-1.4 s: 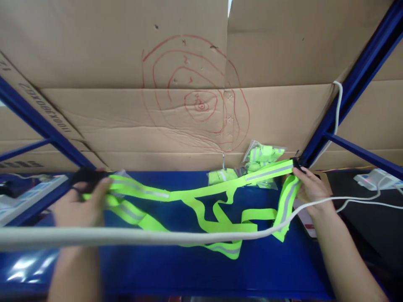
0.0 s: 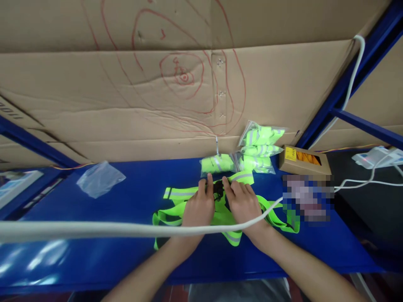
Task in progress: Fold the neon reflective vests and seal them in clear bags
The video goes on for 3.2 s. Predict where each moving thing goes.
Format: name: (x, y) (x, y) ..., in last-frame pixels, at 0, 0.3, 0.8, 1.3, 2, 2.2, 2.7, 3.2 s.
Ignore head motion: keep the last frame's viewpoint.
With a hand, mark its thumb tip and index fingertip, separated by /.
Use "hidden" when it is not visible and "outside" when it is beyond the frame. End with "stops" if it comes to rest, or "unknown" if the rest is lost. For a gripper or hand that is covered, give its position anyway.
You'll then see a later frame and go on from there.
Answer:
neon reflective strap vest: (220, 214) (220, 213) (221, 213) (223, 213) (194, 215) (194, 214) (186, 181) (179, 178)
left hand: (204, 195)/(207, 175) (200, 194)/(204, 173) (204, 197)/(213, 179) (206, 196)/(216, 177) (189, 171)/(192, 143) (199, 148)/(199, 108) (171, 86)/(173, 80) (197, 111)/(199, 103)
right hand: (235, 188)/(226, 176) (236, 187)/(228, 175) (231, 192)/(225, 182) (235, 197)/(228, 177) (233, 207)/(222, 155) (207, 213)/(189, 176) (197, 217)/(183, 203) (207, 160)/(208, 134)

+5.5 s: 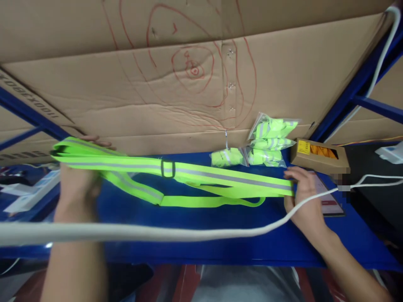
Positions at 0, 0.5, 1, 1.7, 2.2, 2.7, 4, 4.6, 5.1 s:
neon reflective strap vest: (176, 173) (119, 154) (130, 141) (106, 143) (136, 184) (134, 177) (204, 194) (221, 197) (225, 198)
left hand: (101, 144)/(97, 140) (62, 71)/(76, 66) (39, 1)/outside (20, 25)/outside (91, 57)/(117, 60) (57, 128)/(73, 119) (195, 271)/(203, 261) (210, 252)/(213, 233) (219, 227)/(222, 227)
right hand: (287, 191)/(281, 175) (243, 200)/(233, 188) (191, 187)/(190, 165) (159, 227)/(158, 206) (150, 259)/(138, 267) (231, 228)/(224, 219) (213, 301)/(192, 258) (239, 252)/(232, 223) (230, 216)/(230, 195)

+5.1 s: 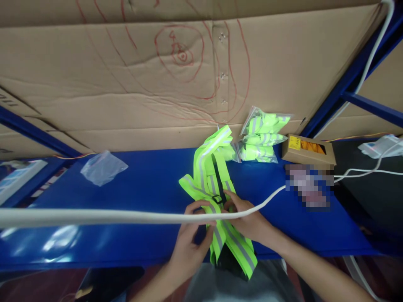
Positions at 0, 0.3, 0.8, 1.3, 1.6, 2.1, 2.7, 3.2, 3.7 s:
neon reflective strap vest: (217, 195) (221, 197) (221, 198) (227, 197) (230, 199) (226, 202) (228, 204) (233, 204) (225, 199)
left hand: (210, 225)/(213, 225) (215, 223)/(222, 223) (197, 202)/(200, 187) (203, 161)/(202, 153) (213, 173)/(212, 166) (202, 184)/(207, 182) (212, 175)/(218, 168) (222, 175)/(220, 162) (227, 259)/(246, 229)
right hand: (222, 213)/(222, 192) (223, 204)/(231, 204) (242, 233)/(234, 209) (238, 259)/(226, 245) (249, 261)/(237, 249) (256, 270)/(246, 265) (257, 278)/(245, 268) (259, 276)/(248, 270) (258, 291)/(249, 271)

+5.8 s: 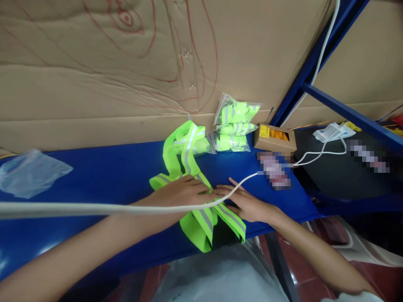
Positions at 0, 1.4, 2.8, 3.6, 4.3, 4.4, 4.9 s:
neon reflective strap vest: (196, 186) (211, 205) (199, 185) (196, 178) (201, 176) (197, 170) (199, 174)
right hand: (226, 207)/(211, 191) (234, 277)/(227, 271) (255, 224)/(254, 229) (261, 232)/(249, 231) (254, 227)/(247, 220) (253, 230)/(244, 219) (253, 228)/(242, 221)

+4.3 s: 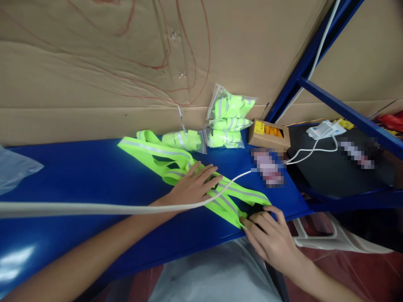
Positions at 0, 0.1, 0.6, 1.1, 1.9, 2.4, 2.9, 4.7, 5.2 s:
neon reflective strap vest: (192, 174) (188, 169) (191, 173) (189, 174) (189, 171) (196, 178) (190, 176) (198, 196) (194, 196)
left hand: (209, 190)/(221, 178) (205, 188)/(218, 178) (213, 202)/(227, 182) (227, 202)/(236, 187) (220, 206)/(234, 195) (221, 213)/(234, 201) (217, 200)/(230, 191) (185, 167)/(188, 165) (157, 154)/(170, 152)
right hand: (246, 227)/(239, 221) (246, 230)/(237, 219) (245, 228)/(235, 221) (247, 230)/(236, 221) (224, 242)/(220, 223) (224, 259)/(225, 246) (216, 251)/(208, 221) (218, 265)/(204, 231) (218, 264)/(204, 232)

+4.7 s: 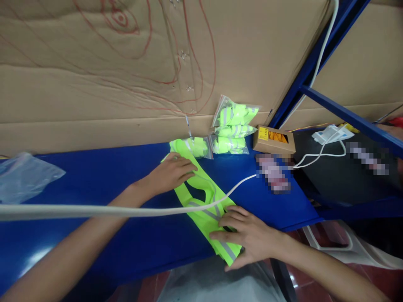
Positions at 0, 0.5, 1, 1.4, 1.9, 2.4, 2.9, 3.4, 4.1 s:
neon reflective strap vest: (205, 201) (201, 201) (204, 204) (206, 208) (207, 207) (206, 211) (209, 212) (205, 214) (211, 214)
left hand: (192, 173)/(195, 170) (166, 160)/(178, 159) (170, 164)/(184, 164) (191, 184)/(199, 186) (181, 181)/(197, 177) (162, 168)/(175, 166) (176, 185)/(184, 182) (161, 195)/(164, 198) (210, 199)/(213, 180)
right hand: (226, 273)/(211, 237) (226, 272)/(211, 238) (231, 279)/(215, 243) (230, 279)/(214, 242) (233, 279)/(215, 243) (238, 282)/(218, 250) (238, 286)/(218, 249) (238, 285)/(217, 249) (235, 297)/(227, 251)

